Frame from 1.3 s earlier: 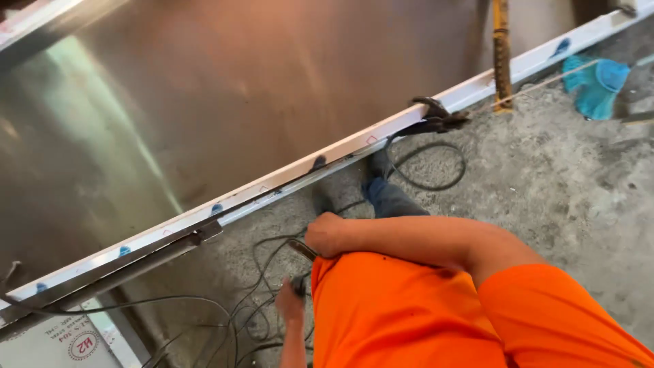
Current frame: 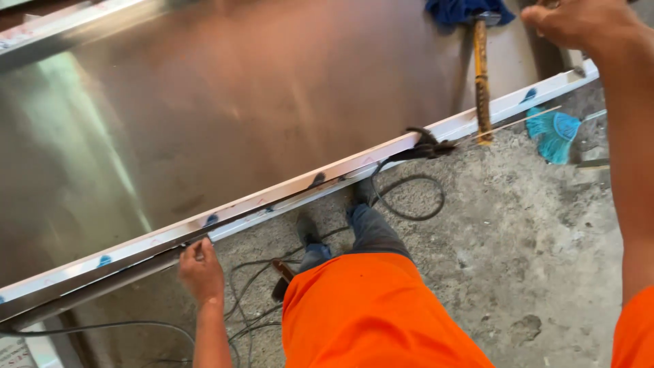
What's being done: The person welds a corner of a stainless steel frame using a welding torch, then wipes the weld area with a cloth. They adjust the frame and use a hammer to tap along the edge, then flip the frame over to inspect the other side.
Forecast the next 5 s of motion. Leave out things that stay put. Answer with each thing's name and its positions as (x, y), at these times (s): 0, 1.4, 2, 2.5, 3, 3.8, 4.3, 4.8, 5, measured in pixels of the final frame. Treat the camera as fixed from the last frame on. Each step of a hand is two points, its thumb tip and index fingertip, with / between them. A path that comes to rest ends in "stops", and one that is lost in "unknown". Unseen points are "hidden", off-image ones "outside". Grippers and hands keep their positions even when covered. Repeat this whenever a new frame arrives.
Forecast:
hammer with yellow wooden handle: (481, 72) (445, 131) (446, 151) (408, 161) (358, 179) (313, 237) (192, 318) (61, 298) (94, 270)
silver locking pliers: hidden outside outside outside outside (155, 347) (155, 366) (90, 304) (54, 302)
left hand: (207, 242)/(204, 244) outside (17, 123)/outside unknown
right hand: (516, 23)/(533, 32) (448, 76)/(464, 79) (467, 166)/(480, 170) (435, 176)/(447, 183) (393, 188)/(403, 195) (343, 222)/(359, 228) (234, 295)/(239, 289) (110, 295)/(125, 279) (140, 264)/(157, 254)

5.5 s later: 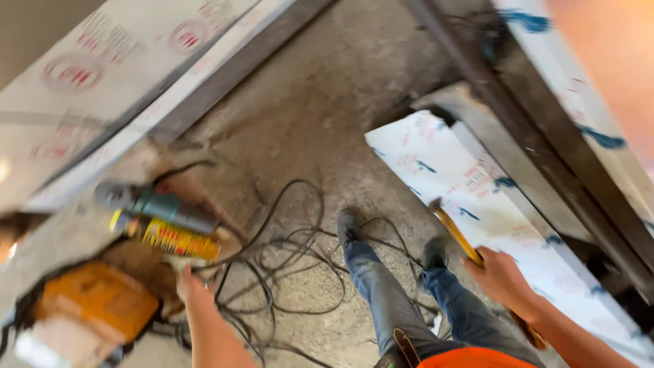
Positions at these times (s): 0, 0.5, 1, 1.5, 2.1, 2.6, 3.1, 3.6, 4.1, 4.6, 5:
hammer with yellow wooden handle: (478, 261) (474, 259) outside outside outside outside hidden hidden hidden hidden hidden
left hand: (190, 262)/(187, 264) (300, 255)/(301, 252) (472, 253)/(460, 240) (601, 272)/(579, 249) outside outside outside outside/(642, 122) outside/(628, 105) outside/(646, 103) outside/(647, 107)
right hand: (464, 262)/(476, 267) (479, 274)/(490, 264) outside outside outside outside outside outside outside (619, 301)/(609, 296) (573, 267)/(573, 265)

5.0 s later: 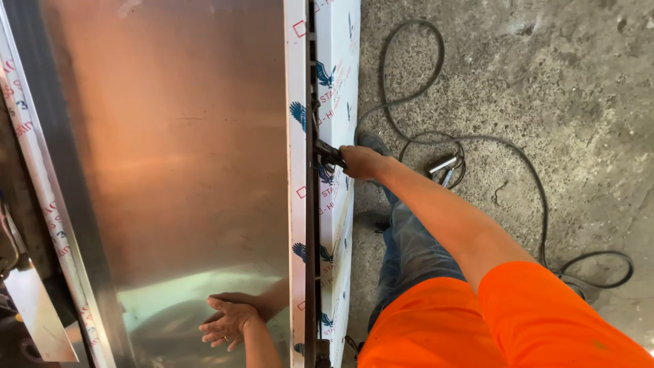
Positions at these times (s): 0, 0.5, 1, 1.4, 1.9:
long stainless steel panel frame: (184, 204) (184, 204) (184, 204) (184, 204) (149, 318)
left hand: (209, 299)/(201, 330) (206, 307)/(199, 336) (198, 312)/(193, 342) (203, 309)/(200, 340) (231, 355)/(234, 355)
right hand: (344, 170)/(345, 159) (311, 180)/(303, 166) (322, 197)/(315, 181) (308, 196)/(304, 175) (245, 285)/(214, 283)

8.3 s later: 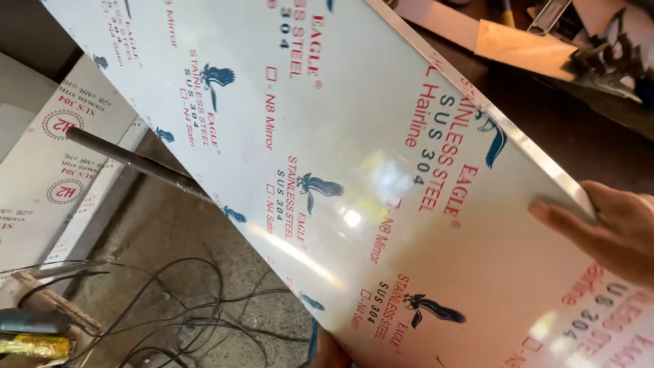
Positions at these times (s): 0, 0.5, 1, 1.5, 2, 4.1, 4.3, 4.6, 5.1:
long stainless steel panel frame: hidden (335, 210) (346, 250) (406, 270) (460, 327) (543, 304) stops

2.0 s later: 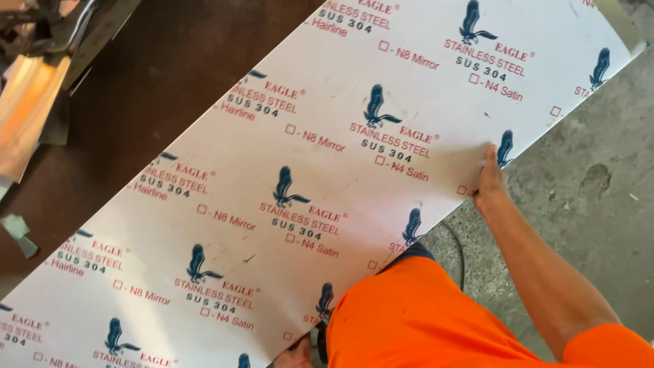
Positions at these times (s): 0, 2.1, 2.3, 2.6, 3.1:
hammer with yellow wooden handle: hidden hidden outside (340, 29) (595, 89)
long stainless steel panel frame: (296, 199) (257, 145) stops
left hand: (263, 338)/(268, 321) (229, 195)/(186, 197) (233, 195)/(190, 197) (221, 223)/(182, 234) (315, 203)/(277, 214)

